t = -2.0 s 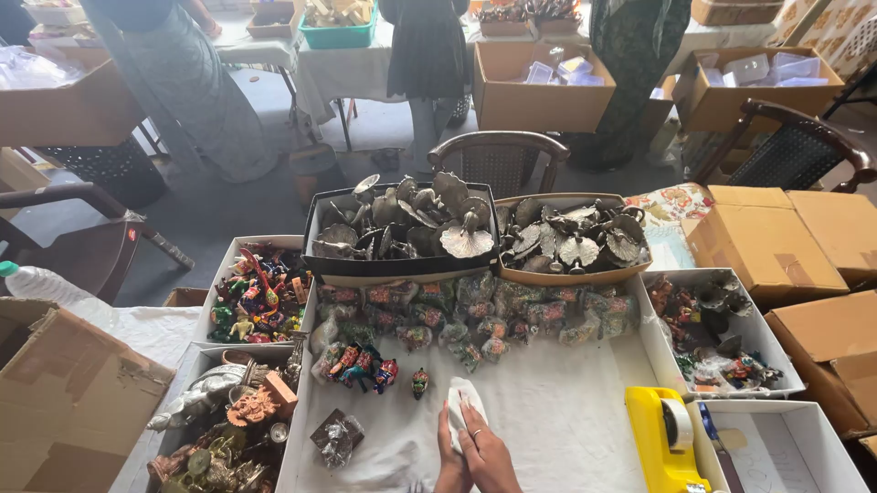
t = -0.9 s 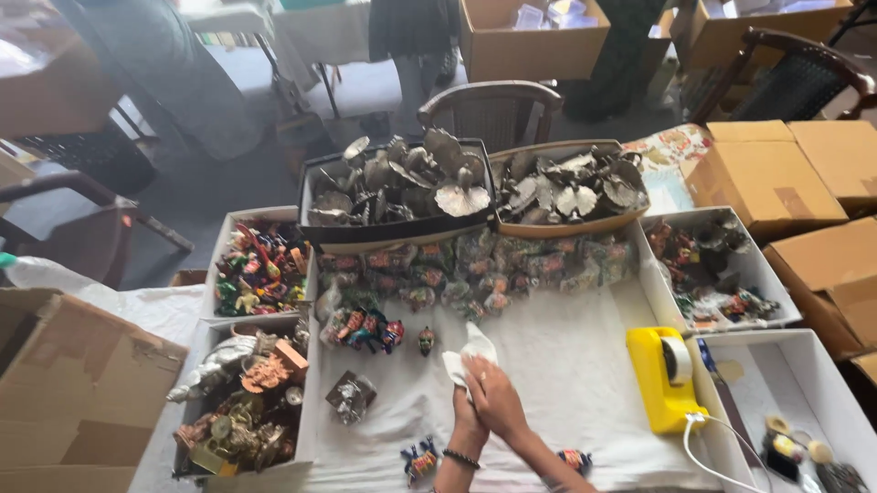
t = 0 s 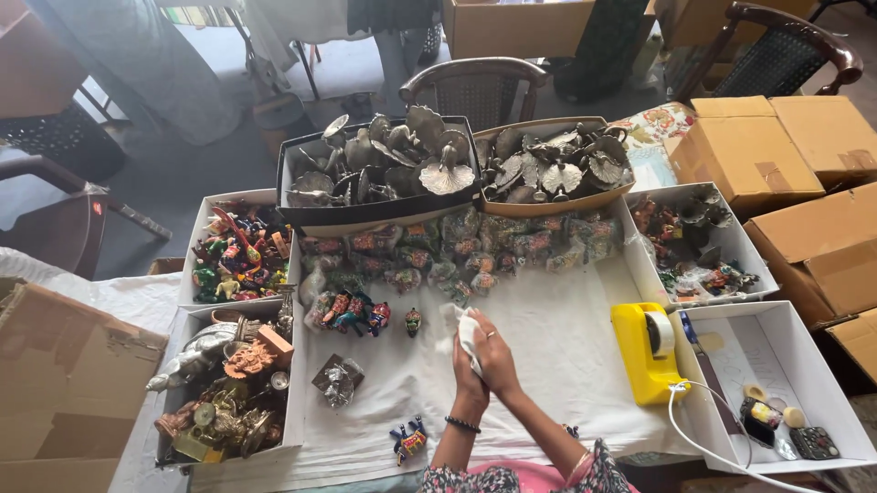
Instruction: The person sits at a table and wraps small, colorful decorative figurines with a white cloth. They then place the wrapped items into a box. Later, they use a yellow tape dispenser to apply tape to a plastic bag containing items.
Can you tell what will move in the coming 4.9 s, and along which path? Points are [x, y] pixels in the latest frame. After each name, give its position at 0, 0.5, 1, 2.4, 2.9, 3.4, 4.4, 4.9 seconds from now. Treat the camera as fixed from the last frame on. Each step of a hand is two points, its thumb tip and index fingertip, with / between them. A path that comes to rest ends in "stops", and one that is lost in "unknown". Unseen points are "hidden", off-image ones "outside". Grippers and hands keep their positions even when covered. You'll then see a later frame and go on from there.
white cloth: [466, 333] [470, 407] [479, 408] stops
yellow painted figurine: hidden [445, 325] hidden hidden hidden hidden [410, 343] [411, 350]
left hand: [459, 336]/[468, 322] [420, 311]/[442, 307] [452, 339]/[463, 335] [384, 380]/[390, 381] [391, 376]/[402, 371] [427, 347]/[430, 320] [403, 355]/[400, 332] [408, 360]/[407, 341]
right hand: [479, 330]/[474, 314] [478, 389]/[478, 382] [484, 399]/[480, 387] [488, 404]/[483, 392] [491, 404]/[485, 393] [492, 405]/[486, 392] [489, 398]/[485, 385] [489, 397]/[485, 386]

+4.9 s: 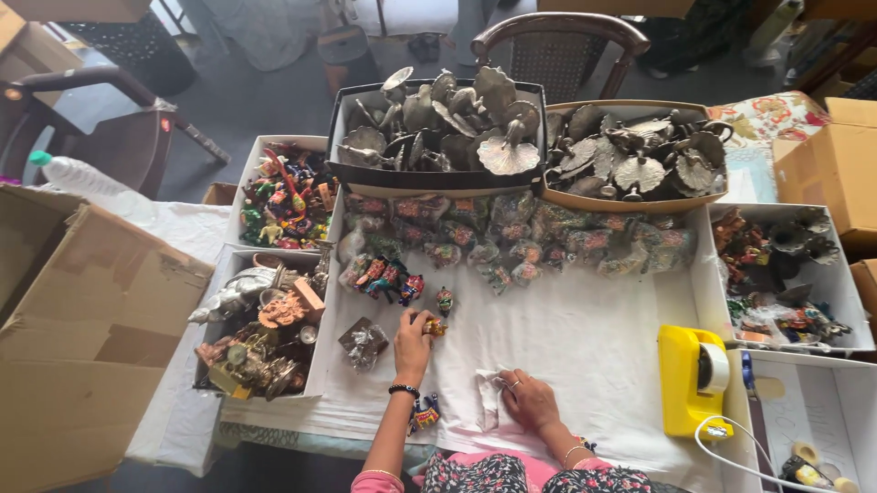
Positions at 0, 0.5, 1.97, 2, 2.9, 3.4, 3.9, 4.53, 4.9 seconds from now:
plastic-wrapped figurine: hidden hidden [352, 234] [351, 234] [522, 307] [647, 293] [660, 268] [676, 264] [676, 264]
left hand: [429, 337]/[430, 318] [413, 342]/[422, 318] [351, 253]/[358, 240] [350, 253]/[357, 239] [508, 308]/[527, 288] [522, 370]/[522, 345] [520, 324]/[516, 311] [513, 243]/[523, 235] [507, 239]/[521, 225]
right hand: [505, 389]/[502, 376] [504, 387]/[502, 373] [500, 384]/[499, 370] [500, 385]/[499, 370] [519, 331]/[534, 288] [648, 300]/[656, 279] [671, 256]/[663, 248] [614, 253]/[616, 234] [554, 258]/[562, 247]

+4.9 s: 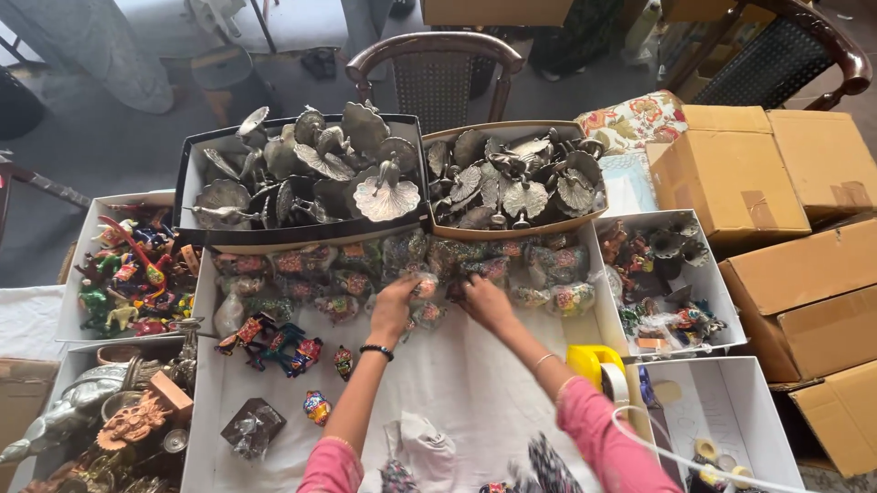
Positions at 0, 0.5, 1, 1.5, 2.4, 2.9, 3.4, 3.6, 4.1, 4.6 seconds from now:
plastic-wrapped figurine: [425, 286] [481, 299] [501, 291] stops
plastic-wrapped figurine: [459, 290] [512, 312] [535, 304] stops
plastic-wrapped figurine: [404, 321] [404, 321] [404, 321] [404, 321] [404, 321] [392, 323] [439, 292] [436, 291] hidden hidden
plastic-wrapped figurine: hidden hidden hidden hidden [375, 301] [375, 301] [375, 301] [376, 297] [434, 324] [569, 312]
left hand: [405, 293]/[418, 277] [459, 303]/[474, 291] [487, 294]/[500, 280] [466, 319]/[453, 275] [472, 307]/[463, 286] [454, 307]/[440, 298] [442, 354]/[438, 339] [389, 314]/[362, 289] [436, 319]/[429, 303] [331, 310]/[325, 292]
right hand: [461, 301]/[467, 289] [512, 320]/[514, 296] [540, 315]/[541, 295] [532, 321]/[538, 294] [494, 341]/[500, 323] [396, 329]/[409, 320] [433, 302]/[446, 287] [432, 299]/[444, 283] [442, 324]/[437, 296] [578, 311]/[570, 296]

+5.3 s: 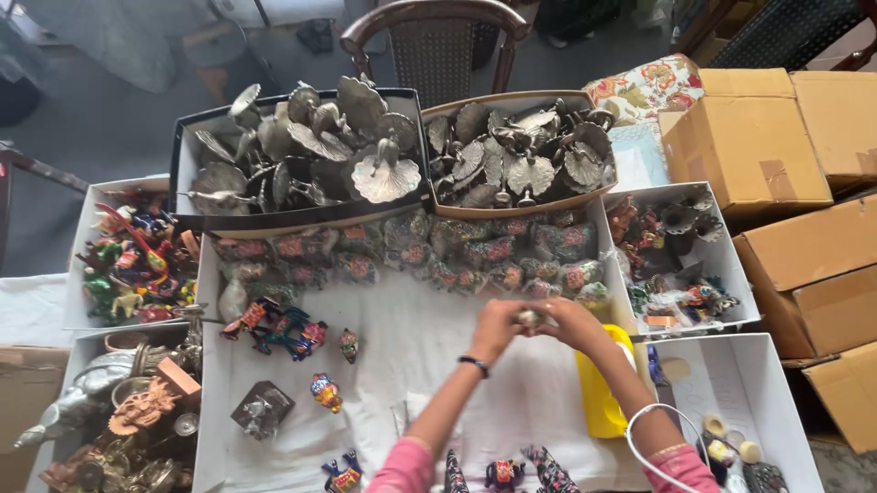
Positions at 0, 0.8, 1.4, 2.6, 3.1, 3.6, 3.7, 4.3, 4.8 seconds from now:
plastic-wrapped figurine: [529, 319] [545, 311] stops
plastic-wrapped figurine: [407, 255] [377, 244] [517, 307] [508, 305] stops
plastic-wrapped figurine: hidden hidden hidden [400, 231] [400, 231] [400, 231] [398, 230] [415, 274] [438, 284]
left hand: [528, 329]/[529, 310] [399, 252]/[383, 230] [505, 324]/[503, 290] [453, 305]/[462, 291] [458, 294]/[426, 262] [415, 253]/[405, 235] [404, 242]/[403, 219] [405, 260]/[412, 263] [416, 280]/[434, 257]
right hand: [535, 333]/[525, 305] [557, 321]/[560, 295] stops

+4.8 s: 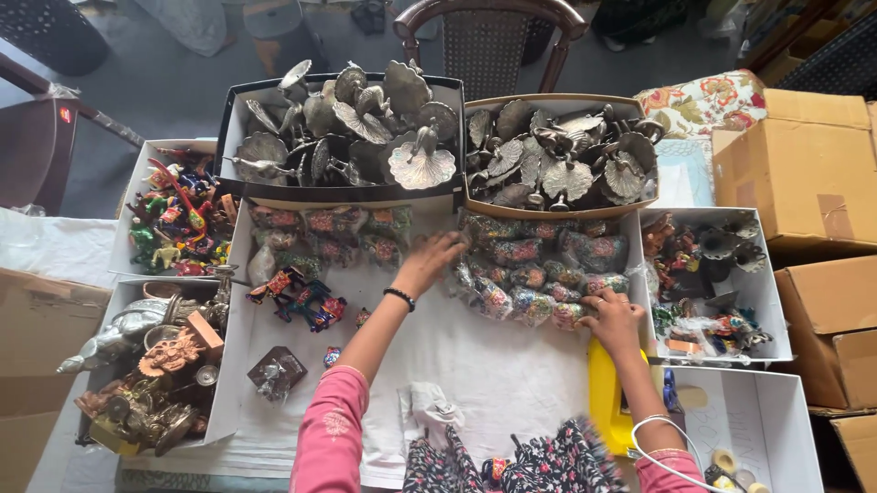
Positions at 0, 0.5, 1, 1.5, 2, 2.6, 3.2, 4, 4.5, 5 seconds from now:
plastic-wrapped figurine: [388, 219] [386, 216] [457, 228] [440, 230] stops
plastic-wrapped figurine: [382, 249] [382, 249] [382, 249] [381, 234] [440, 276] [583, 310] [537, 239] hidden hidden hidden
larger plastic bag of figurines: hidden hidden hidden hidden [327, 223] [327, 223] [327, 223] [331, 225] [461, 265] [597, 262]
left hand: [440, 272]/[461, 251] [398, 223]/[401, 213] [450, 237]/[451, 238] [390, 250]/[391, 225] [434, 274]/[429, 266] [530, 305]/[544, 300] [316, 267]/[287, 244] [331, 218]/[325, 200] [456, 280]/[447, 250] [561, 240]/[565, 231]
right hand: [580, 322]/[582, 302] [579, 321]/[583, 301] [581, 320]/[584, 301] [577, 324]/[581, 303] [579, 321]/[583, 299] [577, 317]/[565, 297] [540, 253]/[540, 235] [549, 316]/[553, 301] [509, 331]/[520, 297] [612, 287]/[605, 281]

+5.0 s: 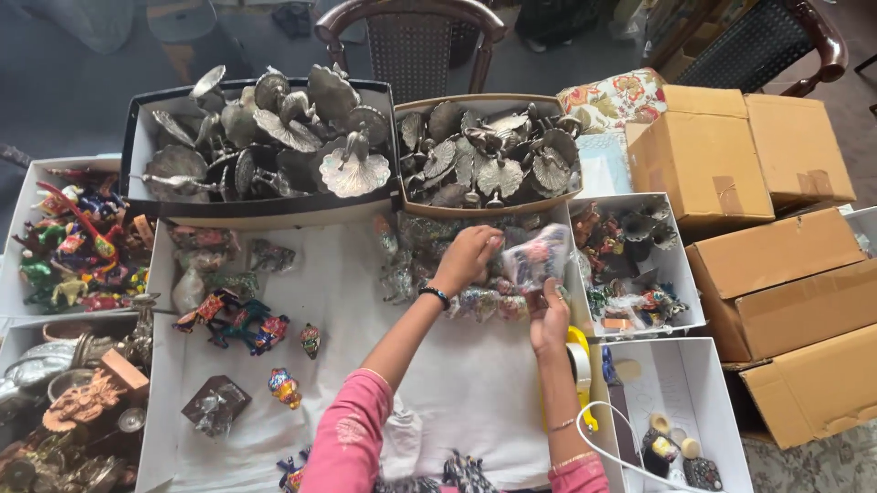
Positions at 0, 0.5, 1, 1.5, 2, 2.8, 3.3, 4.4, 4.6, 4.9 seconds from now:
larger plastic bag of figurines: [536, 259] [524, 234] stops
plastic-wrapped figurine: [271, 256] [271, 256] [261, 268] [342, 298] [438, 269] stops
bunch of plastic-wrapped figurines: [203, 266] [203, 266] [203, 266] [203, 266] [203, 266] [206, 270] [206, 266] [244, 264] [333, 325] [413, 367]
left hand: [501, 241]/[504, 231] [441, 301]/[445, 287] [282, 272]/[285, 249] [358, 310]/[358, 301] [364, 371]/[370, 367] [235, 280]/[185, 245] [218, 275]/[186, 240] [254, 299]/[220, 241] [339, 353]/[319, 298] [411, 377]/[404, 338]
right hand: [552, 280]/[545, 275] [533, 258]/[535, 255] [448, 302]/[450, 295] [420, 317]/[412, 310] [443, 267]/[453, 256] [288, 305]/[293, 296] [245, 288]/[231, 267] [281, 319]/[282, 263] [360, 373]/[372, 315] [432, 409]/[445, 355]

